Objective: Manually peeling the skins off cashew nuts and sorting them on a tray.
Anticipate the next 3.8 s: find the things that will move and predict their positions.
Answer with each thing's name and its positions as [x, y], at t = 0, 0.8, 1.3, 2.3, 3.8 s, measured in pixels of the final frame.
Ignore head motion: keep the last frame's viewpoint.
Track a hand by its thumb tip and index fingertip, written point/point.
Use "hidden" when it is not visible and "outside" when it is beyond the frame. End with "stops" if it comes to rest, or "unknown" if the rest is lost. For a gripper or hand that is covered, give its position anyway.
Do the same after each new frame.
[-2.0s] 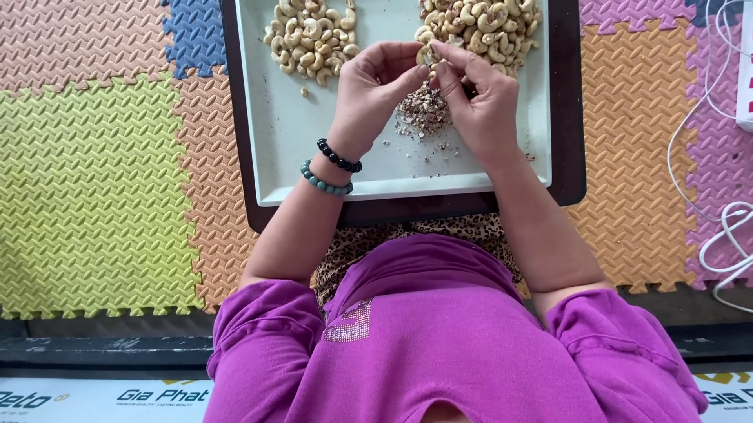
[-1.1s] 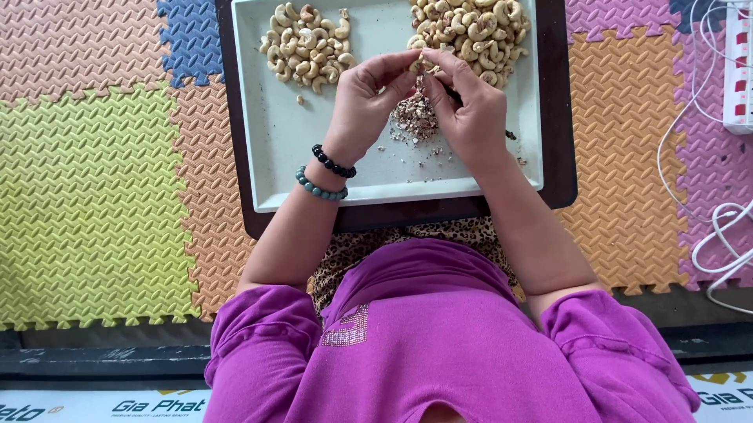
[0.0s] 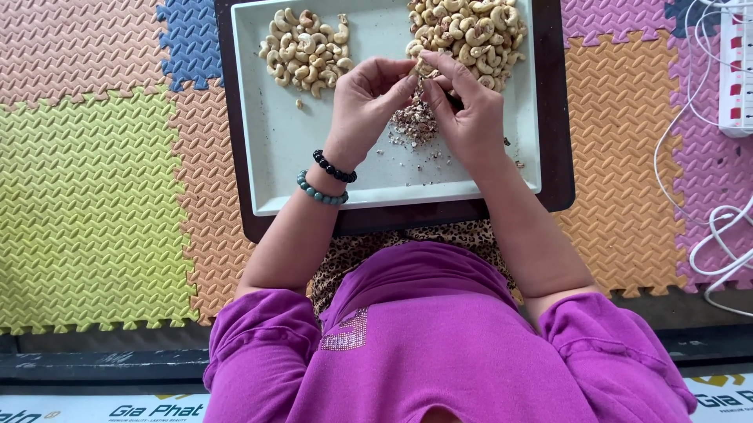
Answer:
small dark-handled peeling knife: [455, 101] [459, 101] [483, 90] [458, 99] [458, 98]
cashew nut: [422, 67] [416, 70] [365, 44] hidden hidden
cashew nut: hidden hidden hidden [416, 52] [420, 67]
left hand: [412, 83]/[413, 69] [401, 70]/[412, 69] [361, 49]/[363, 39] [405, 70]/[409, 51] [418, 83]/[417, 50]
right hand: [422, 87]/[425, 53] [428, 85]/[425, 59] [453, 64]/[453, 43] [425, 87]/[424, 60] [427, 84]/[427, 56]

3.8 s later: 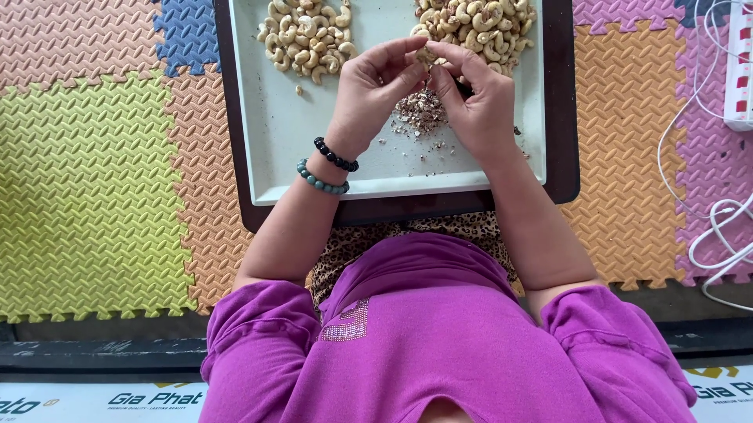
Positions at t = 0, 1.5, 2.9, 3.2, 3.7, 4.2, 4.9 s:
small dark-handled peeling knife: [464, 88] [467, 88] [462, 91] [462, 90] [461, 90] [462, 91] [495, 78]
left hand: [422, 73]/[422, 38] [411, 57]/[411, 60] [418, 67]/[421, 39] [420, 70]/[425, 48] [417, 68]/[423, 48] [416, 68]/[423, 47] [394, 31]/[407, 19]
right hand: [432, 73]/[433, 43] [435, 70]/[435, 42] [428, 76]/[430, 47] [428, 71]/[428, 54] [428, 72]/[428, 52] [429, 73]/[429, 47] [464, 49]/[468, 28]

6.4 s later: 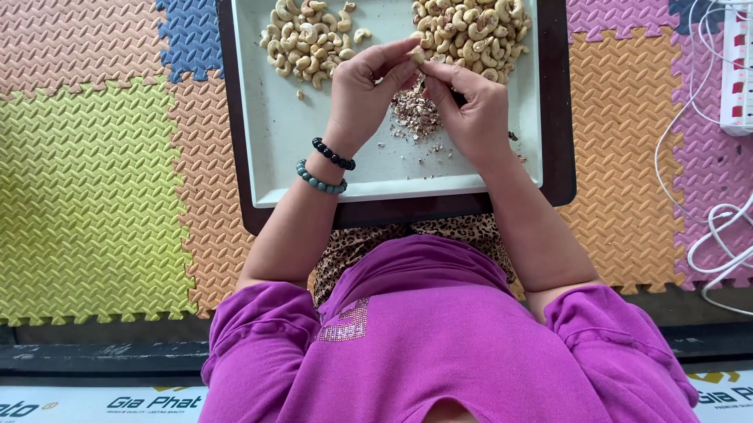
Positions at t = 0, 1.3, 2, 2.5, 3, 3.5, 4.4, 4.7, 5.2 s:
cashew nut: [416, 55] [420, 53] [420, 59] [420, 62] [422, 63] [420, 67] [417, 67] stops
left hand: [411, 70]/[414, 41] [413, 65]/[414, 41] [419, 80]/[421, 49] [417, 82]/[421, 64] [416, 82]/[424, 61] [417, 88]/[421, 74] [401, 73]/[418, 59] [403, 75]/[420, 66] [403, 73]/[420, 68]
right hand: [426, 85]/[423, 62] [430, 77]/[435, 46] [425, 86]/[429, 49] [428, 75]/[427, 56] [426, 87]/[430, 53] [429, 80]/[423, 58] [429, 81]/[425, 55] [426, 84]/[422, 63] [425, 85]/[422, 60]

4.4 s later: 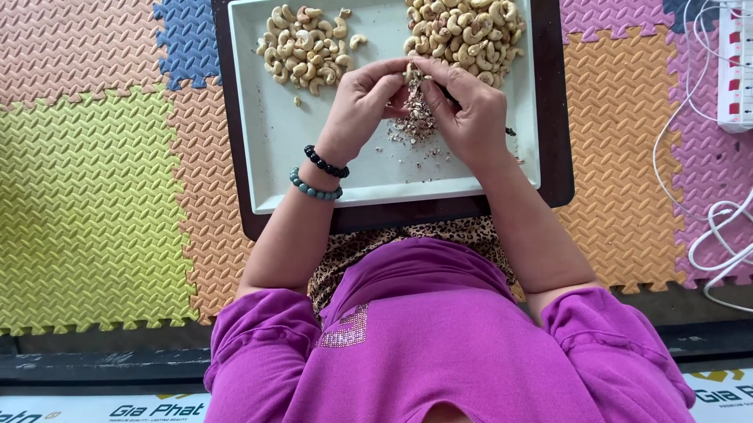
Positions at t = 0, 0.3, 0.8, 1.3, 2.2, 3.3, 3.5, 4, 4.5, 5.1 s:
left hand: [396, 77]/[412, 63] [397, 79]/[414, 70] [397, 77]/[415, 72] [401, 85]/[417, 80] [411, 88]/[413, 59] [415, 92]/[416, 64] [414, 93]/[415, 66] [414, 89]/[410, 67] [415, 93]/[414, 65] [414, 95]/[411, 73]

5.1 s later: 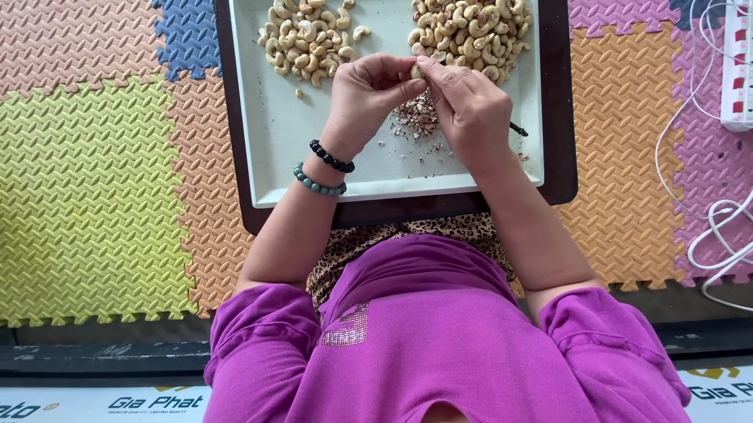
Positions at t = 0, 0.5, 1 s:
left hand: [419, 88]/[417, 64] [419, 76]/[414, 50] [416, 77]/[409, 40]
right hand: [430, 80]/[422, 58] [431, 77]/[434, 47] [429, 79]/[431, 53]

